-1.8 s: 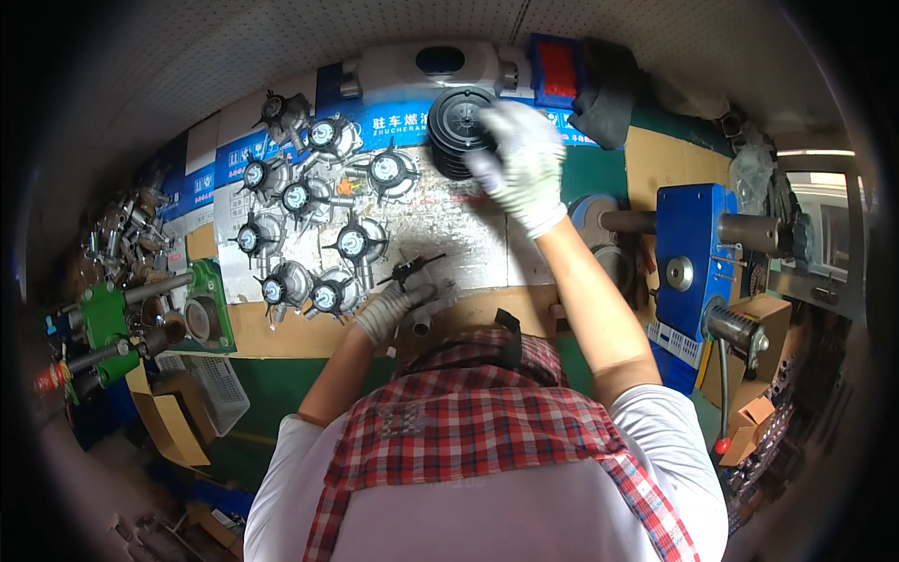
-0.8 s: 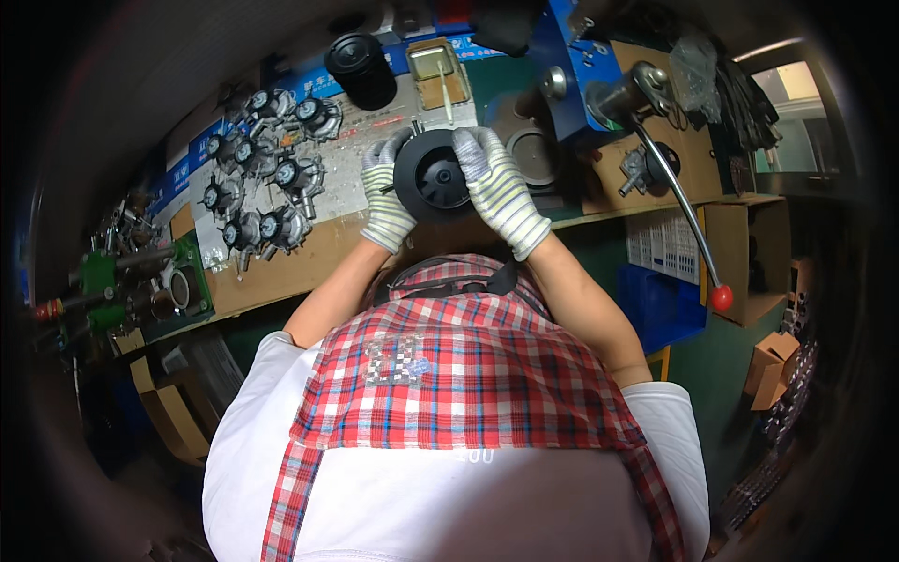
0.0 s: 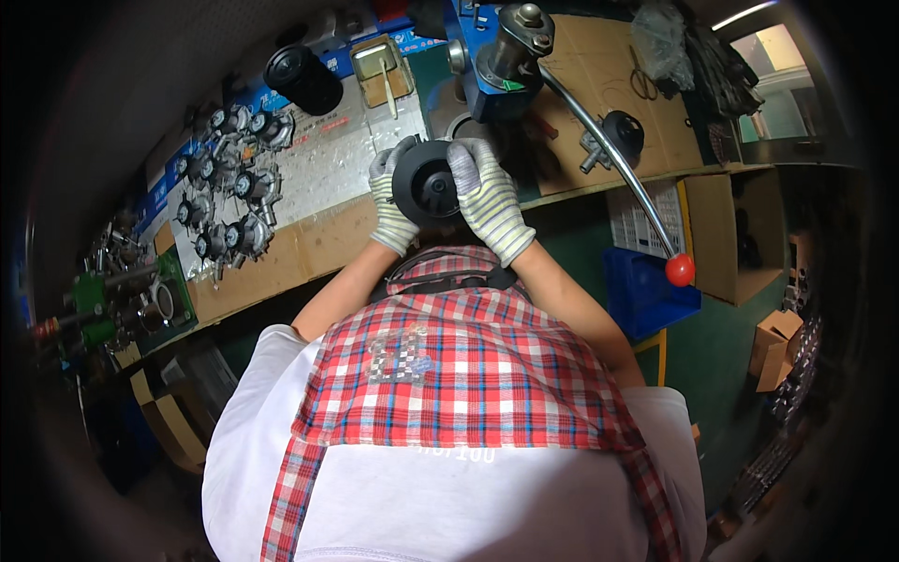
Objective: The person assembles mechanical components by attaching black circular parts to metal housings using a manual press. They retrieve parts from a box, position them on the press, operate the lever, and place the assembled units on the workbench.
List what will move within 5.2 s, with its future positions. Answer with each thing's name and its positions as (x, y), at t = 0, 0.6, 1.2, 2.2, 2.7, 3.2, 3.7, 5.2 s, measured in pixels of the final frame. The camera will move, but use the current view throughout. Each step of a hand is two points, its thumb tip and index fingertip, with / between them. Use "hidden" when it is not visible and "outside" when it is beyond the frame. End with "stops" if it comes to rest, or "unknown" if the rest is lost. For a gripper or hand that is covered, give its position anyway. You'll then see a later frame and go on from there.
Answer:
metal motor housing: (398, 143) (428, 148) (476, 167) (474, 155) (479, 154) (478, 152) (479, 156) (302, 153)
black round impeller: (433, 183) (438, 182) (470, 133) (477, 121) (485, 112) (481, 119) hidden (332, 212)
steel press lever with red knob: (622, 169) (622, 169) (622, 169) (622, 169) (573, 150) (564, 153) (544, 143) (621, 167)
left hand: (427, 166)/(417, 145) (434, 167)/(425, 147) (486, 152)/(474, 125) (489, 144)/(463, 97) (496, 138)/(473, 91) (490, 143)/(472, 97) (460, 127)/(442, 129) (287, 187)/(311, 161)
right hand: (448, 150)/(458, 146) (456, 146)/(464, 145) (490, 122)/(492, 105) (575, 98)/(555, 114) (575, 193)/(586, 193) (562, 180)/(571, 185) (540, 166)/(549, 154) (346, 216)/(340, 167)

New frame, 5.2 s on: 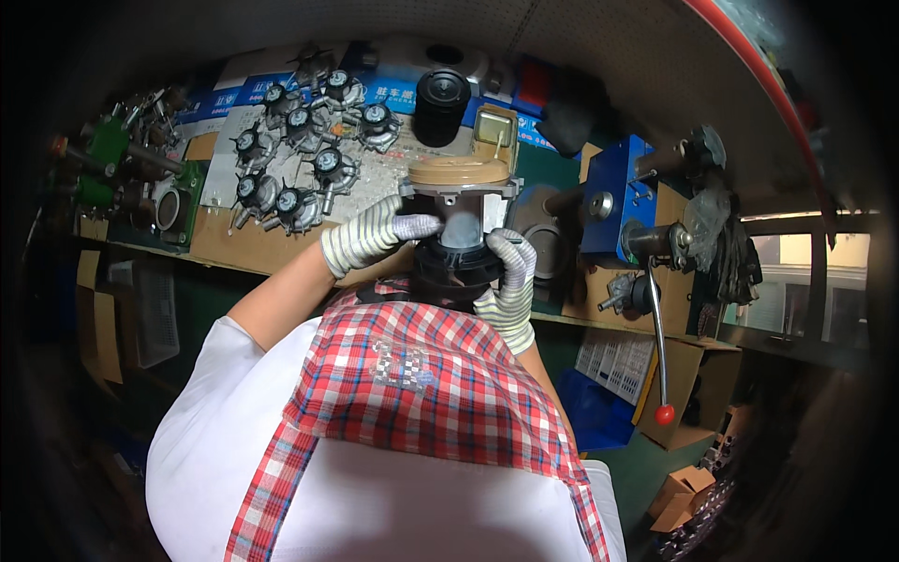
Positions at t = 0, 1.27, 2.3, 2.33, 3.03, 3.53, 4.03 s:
metal motor housing: (459, 200) (562, 320) hidden hidden hidden hidden hidden
black round impeller: (457, 267) (605, 329) hidden hidden hidden hidden hidden
metal motor housing: (333, 167) (333, 167) (363, 174) (371, 181) (417, 236) (430, 199) (424, 204)
thin pale brush: (499, 145) (499, 145) (499, 145) (499, 145) (509, 145) (467, 167) (462, 184)
left hand: (438, 223)/(453, 207) (421, 240)/(425, 252) (351, 182)/(347, 148) (359, 191)/(357, 155) (425, 250)/(420, 214) (444, 207)/(444, 206) (434, 214)/(416, 215)
right hand: (458, 273)/(491, 238) (598, 316)/(587, 320) (514, 309)/(516, 303) (506, 300)/(508, 294) (499, 156)/(507, 166) (486, 190)/(472, 173) (474, 187)/(469, 190)

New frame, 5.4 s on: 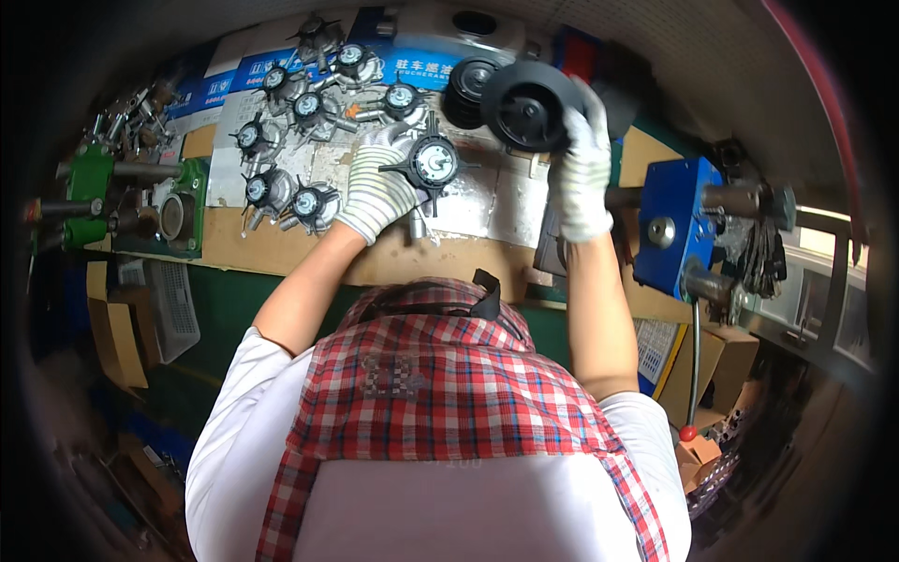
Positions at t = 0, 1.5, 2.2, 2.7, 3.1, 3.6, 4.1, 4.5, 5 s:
metal motor housing: (427, 171) (561, 262) (578, 264) (579, 261) (577, 263) (576, 261) (571, 258) (563, 265) (564, 247)
black round impeller: (531, 107) (578, 236) (608, 244) (610, 241) (606, 242) (601, 246) (597, 250) (593, 253) (578, 303)
steel press lever with red knob: (695, 368) (695, 368) (695, 368) (650, 305) (644, 297) (623, 267) (695, 364) stops
left hand: (436, 181)/(425, 137) (583, 259)/(593, 222) (599, 256)/(604, 208) (604, 259)/(610, 209) (599, 256)/(606, 206) (588, 245)/(567, 214) (592, 234)/(565, 212) (589, 237)/(562, 225) (552, 302)/(535, 263)
right hand: (558, 105)/(556, 77) (583, 234)/(612, 216) (709, 328)/(682, 305) (630, 333)/(631, 333) (627, 320)/(626, 323) (608, 285)/(615, 278) (705, 408)/(681, 365) (615, 298)/(592, 283) (572, 313)/(584, 272)

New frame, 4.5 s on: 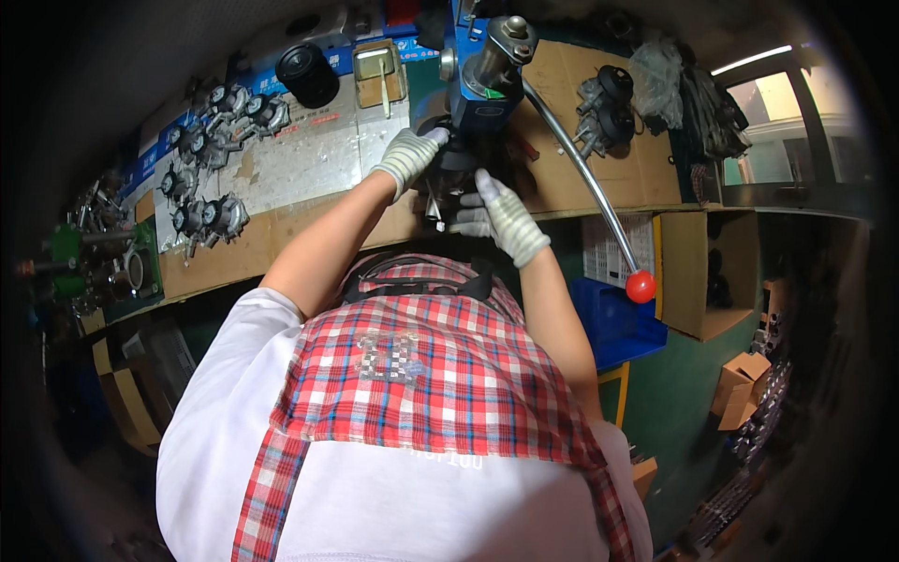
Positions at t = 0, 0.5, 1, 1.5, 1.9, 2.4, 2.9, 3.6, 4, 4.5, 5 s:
metal motor housing: (444, 180) (380, 143) (364, 192) (416, 189) (572, 202) (580, 177) stops
black round impeller: (457, 149) (400, 181) (383, 267) (435, 251) (595, 190) (609, 171) stops
metal motor housing: (222, 215) (222, 215) (222, 215) (222, 215) (222, 215) (226, 219) (322, 199) (308, 163) (297, 161) (318, 171) (287, 176)
thin pale brush: (384, 89) (384, 89) (384, 89) (384, 89) (384, 89) (384, 89) (384, 89) (312, 102) (317, 105) (330, 132) (399, 85)
left hand: (443, 135)/(423, 141) (385, 194)/(366, 169) (360, 218)/(380, 184) (407, 214)/(417, 211) (253, 209)/(240, 201) (234, 218)/(206, 201) (285, 235)/(267, 199) (314, 153)/(323, 153) (304, 152)/(312, 153) (320, 168)/(313, 177) (291, 168)/(298, 165)
right hand: (481, 172)/(473, 180) (402, 193)/(422, 158) (416, 260)/(421, 219) (463, 248)/(456, 209) (594, 183)/(585, 190) (548, 231)/(545, 234) (394, 125)/(404, 121) (341, 105)/(336, 95) (336, 106)/(331, 102) (331, 122)/(340, 134) (397, 92)/(413, 93)

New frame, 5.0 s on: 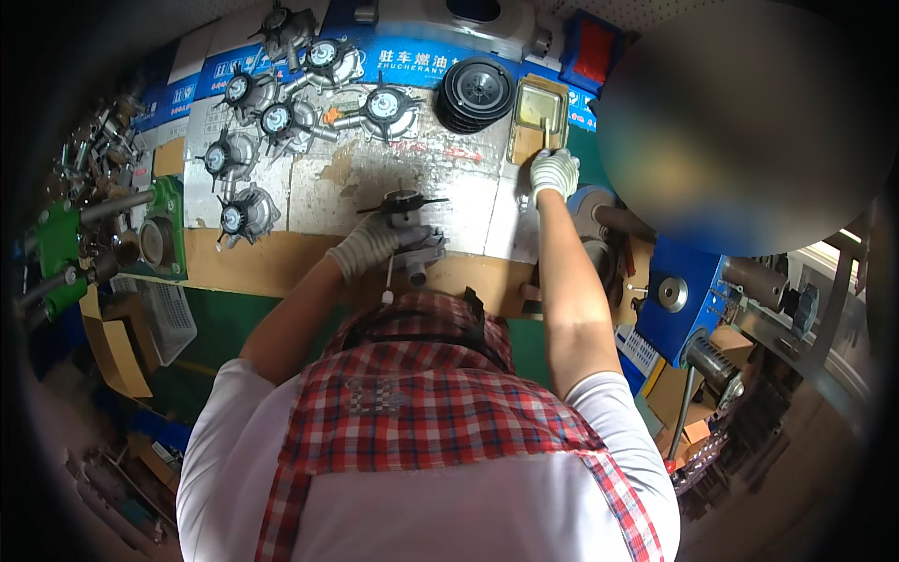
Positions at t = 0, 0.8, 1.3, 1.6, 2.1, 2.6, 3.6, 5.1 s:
metal motor housing: (410, 229) (409, 210) (493, 219) (528, 305) (562, 275) (566, 274) (579, 285) (571, 287)
black round impeller: (478, 89) (507, 147) (517, 296) (562, 270) (582, 245) (583, 247) (609, 256) (594, 267)
steel press lever with red knob: (684, 412) (684, 412) (684, 412) (684, 412) (684, 412) (684, 412) (651, 331) (684, 410)
left hand: (427, 234)/(425, 217) (413, 213)/(397, 172) (500, 250)/(491, 212) (540, 317)/(521, 292) (589, 266)/(603, 241) (568, 272)/(588, 225) (608, 277)/(617, 228) (603, 259)/(590, 241)
right hand: (544, 150)/(557, 156) (551, 142)/(547, 112) (562, 283)/(550, 255) (578, 264)/(571, 249) (598, 255)/(620, 243) (617, 251)/(631, 254) (625, 351)/(626, 346) (693, 429)/(669, 386)

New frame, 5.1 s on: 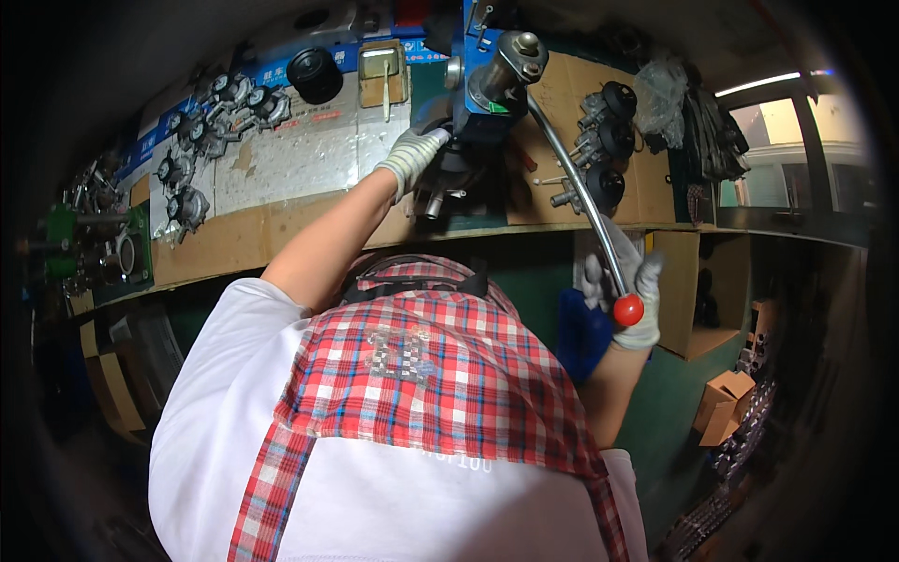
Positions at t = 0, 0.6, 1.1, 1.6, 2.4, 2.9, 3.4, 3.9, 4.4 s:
metal motor housing: (444, 180) (336, 134) (296, 142) (305, 144) (324, 144) (329, 145) (380, 157) (627, 241) hidden
black round impeller: (458, 152) (368, 160) (327, 199) (333, 201) (348, 196) (355, 197) (389, 210) (645, 231) (638, 189)
left hand: (448, 131)/(445, 132) (351, 173)/(331, 146) (277, 152)/(312, 143) (308, 169)/(324, 136) (336, 153)/(340, 150) (342, 153)/(343, 153) (375, 150)/(398, 174) (282, 176)/(291, 182) (222, 196)/(204, 199)
right hand: (647, 250)/(589, 222) (357, 159)/(378, 141) (349, 192)/(328, 159) (346, 197)/(322, 175) (328, 215)/(370, 153) (359, 198)/(409, 152) (384, 214)/(420, 168) (655, 229)/(667, 235) (651, 212)/(651, 220)

